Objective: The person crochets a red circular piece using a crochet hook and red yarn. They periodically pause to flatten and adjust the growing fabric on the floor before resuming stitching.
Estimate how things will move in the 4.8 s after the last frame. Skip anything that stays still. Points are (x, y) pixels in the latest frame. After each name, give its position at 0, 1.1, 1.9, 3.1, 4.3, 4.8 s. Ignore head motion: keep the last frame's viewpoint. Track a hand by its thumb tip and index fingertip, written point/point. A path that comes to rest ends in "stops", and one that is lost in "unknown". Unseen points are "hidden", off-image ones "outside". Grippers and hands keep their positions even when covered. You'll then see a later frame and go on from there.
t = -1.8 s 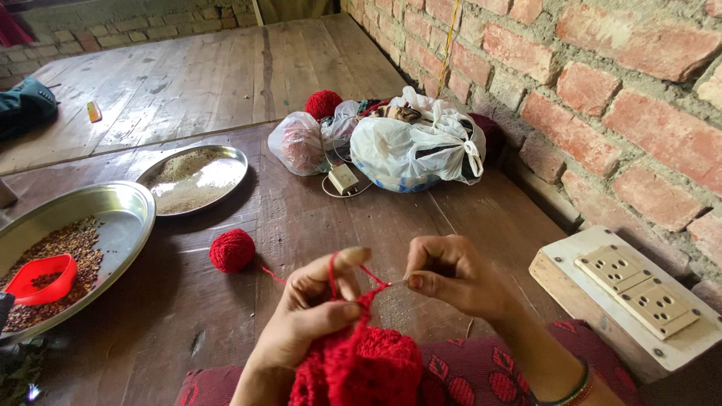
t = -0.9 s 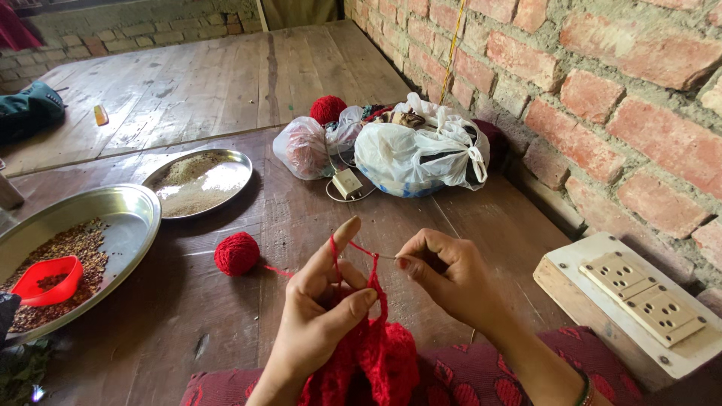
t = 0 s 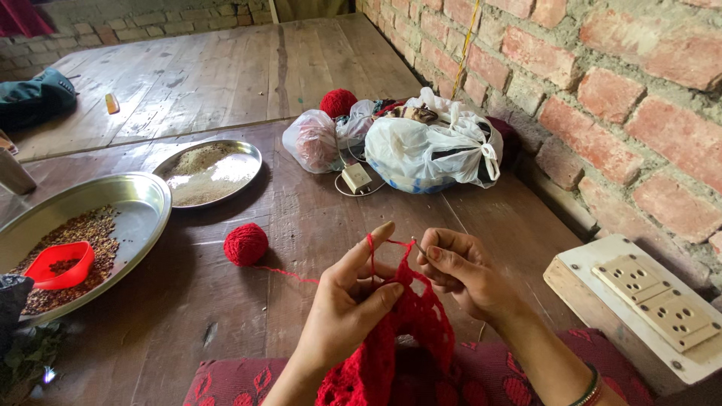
red crocheted piece: (389, 336) (381, 330) (385, 356) (385, 348) (395, 330) (395, 336)
metal crochet hook: (420, 249) (421, 258) (421, 263) (425, 242) (403, 250) (415, 242)
left hand: (398, 290)/(390, 225) (376, 280)/(368, 215) (399, 305)/(395, 231) (384, 297)/(364, 212) (379, 289)/(337, 213) (380, 295)/(346, 214)
right hand: (434, 249)/(431, 256) (443, 279)/(417, 253) (427, 253)/(430, 264) (431, 250)/(438, 255) (411, 287)/(409, 265) (425, 284)/(418, 251)

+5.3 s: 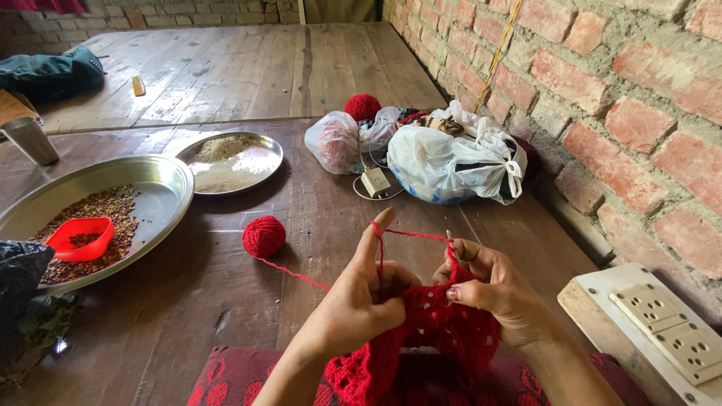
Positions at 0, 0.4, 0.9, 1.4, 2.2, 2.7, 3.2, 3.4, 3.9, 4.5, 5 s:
red crocheted piece: (417, 333) (426, 337) (423, 328) (422, 328) (428, 326) (434, 323) (432, 316) (431, 317) (432, 314) (431, 309) (424, 308)
metal crochet hook: (450, 244) (452, 245) (451, 242) (449, 243) (463, 242) (463, 256) (462, 247) (465, 245) (460, 247) (437, 280) (428, 278)
left hand: (396, 307)/(388, 211) (396, 293)/(391, 215) (398, 289)/(390, 216) (397, 287)/(391, 216) (410, 291)/(398, 218) (411, 295)/(400, 219) (409, 283)/(402, 227) (407, 276)/(401, 229) (408, 278)/(404, 233) (410, 281)/(397, 237) (416, 284)/(389, 225)
right hand: (456, 291)/(447, 260) (458, 293)/(451, 267) (464, 270)/(451, 257) (461, 268)/(455, 255) (475, 240)/(468, 257) (472, 250)/(477, 268) (473, 247)/(469, 258) (474, 244)/(467, 260) (470, 249)/(469, 261) (449, 281)/(454, 288) (433, 281)/(445, 273)

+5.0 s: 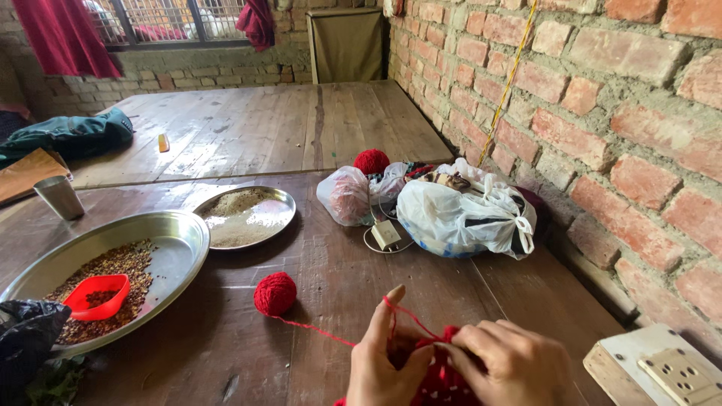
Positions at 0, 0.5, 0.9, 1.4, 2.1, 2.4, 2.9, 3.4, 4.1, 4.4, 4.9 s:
red crocheted piece: (438, 378) (423, 376) (419, 386) (442, 399) outside outside outside outside outside outside outside
metal crochet hook: (440, 343) (434, 336) (431, 349) (442, 347) (453, 344) (454, 356) (453, 364) (450, 359) (443, 338) (444, 346) (442, 360)
left hand: (428, 350)/(398, 285) (428, 352)/(397, 284) (408, 356)/(397, 281) (435, 369)/(437, 292) (422, 369)/(411, 293) (419, 379)/(429, 324) (415, 381)/(429, 325) (440, 386)/(452, 317) (428, 370)/(423, 296) (421, 381)/(426, 306) (415, 399)/(416, 391)
right hand: (446, 346)/(458, 337) (436, 344)/(426, 343) (441, 355)/(452, 357) (448, 344)/(457, 360) (458, 351)/(461, 343) (462, 361)/(467, 349) (461, 371)/(465, 361) (460, 362)/(461, 370) (454, 346)/(452, 341) (455, 352)/(458, 341) (452, 362)/(454, 365)

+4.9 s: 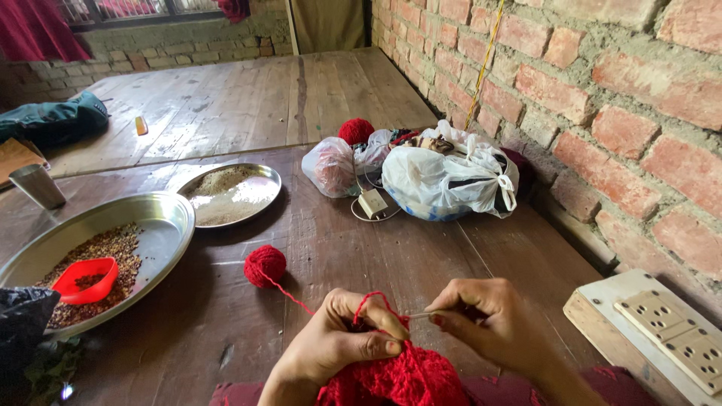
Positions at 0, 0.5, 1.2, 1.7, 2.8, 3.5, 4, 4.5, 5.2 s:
red crocheted piece: (400, 379) (401, 374) (411, 378) (333, 343) (416, 355) (408, 368) (398, 353) (404, 365) (392, 355)
metal crochet hook: (424, 315) (427, 314) (434, 314) hidden (432, 287) (428, 321) (417, 315) (414, 314) (411, 313)
left hand: (396, 349)/(397, 343) (392, 352)/(379, 346) (413, 341)/(421, 305) (408, 324)/(432, 270) (365, 281)/(347, 241) (373, 275)/(370, 238) (369, 283)/(352, 240) (391, 300)/(365, 253) (357, 271)/(346, 236)
right hand: (434, 316)/(436, 319) (436, 316)/(438, 306) (447, 311)/(453, 325) (442, 291)/(436, 309) (448, 295)/(440, 307) (436, 324)/(448, 316) (419, 320)/(427, 315) (411, 317)/(407, 320) (411, 317)/(424, 314)

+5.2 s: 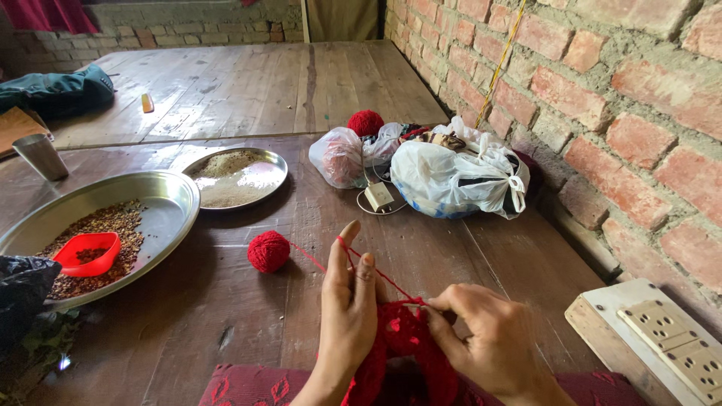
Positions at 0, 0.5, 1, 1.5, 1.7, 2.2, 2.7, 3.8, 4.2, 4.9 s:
red crocheted piece: (400, 344) (399, 346) (399, 345) (414, 352) (418, 356) (386, 352) (422, 359) (396, 365) (414, 376) (406, 358)
metal crochet hook: (422, 303) (419, 311) (419, 312) (414, 292) (414, 299) (412, 319) (433, 314) (440, 302) (445, 323) (439, 293)
left hand: (370, 258)/(359, 223) (374, 265)/(360, 227) (372, 261)/(360, 224) (391, 288)/(379, 254) (406, 295)/(402, 264) (375, 257)/(376, 225) (420, 329)/(428, 249) (411, 324)/(404, 244) (432, 346)/(445, 283) (414, 314)/(408, 244)
right hand: (423, 307)/(435, 305) (423, 313)/(443, 318) (422, 314)/(438, 315) (426, 312)/(422, 315) (423, 313)/(417, 315) (424, 325)/(442, 338) (440, 314)/(448, 325) (446, 306)/(454, 298) (449, 320)/(457, 334) (449, 299)/(453, 302)

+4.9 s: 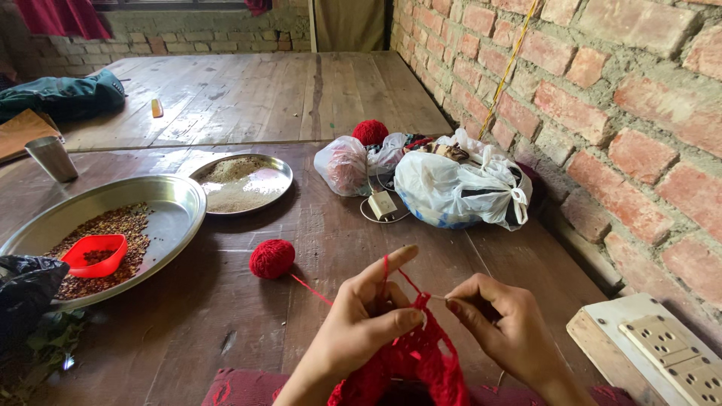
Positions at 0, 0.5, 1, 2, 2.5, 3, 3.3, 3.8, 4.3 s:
red crocheted piece: (408, 361) (397, 372) (432, 361) (421, 358) (417, 358) (422, 363) (375, 369) (413, 355) (419, 355)
metal crochet hook: (441, 299) (449, 325) (442, 306) (450, 302) (443, 312) (436, 305) stops
left hand: (417, 318)/(411, 249) (401, 328)/(424, 293) (428, 327)/(449, 272) (416, 330)/(436, 273) (412, 309)/(422, 267) (427, 311)/(416, 259) (430, 317)/(438, 278) (408, 314)/(420, 285) (422, 318)/(434, 277)
right hand: (451, 305)/(455, 308) (458, 327)/(464, 334) (452, 312)/(463, 322) (456, 300)/(464, 319) (442, 314)/(461, 307) (438, 306)/(431, 312) (431, 305)/(424, 310) (439, 311)/(454, 307) (447, 311)/(455, 326)

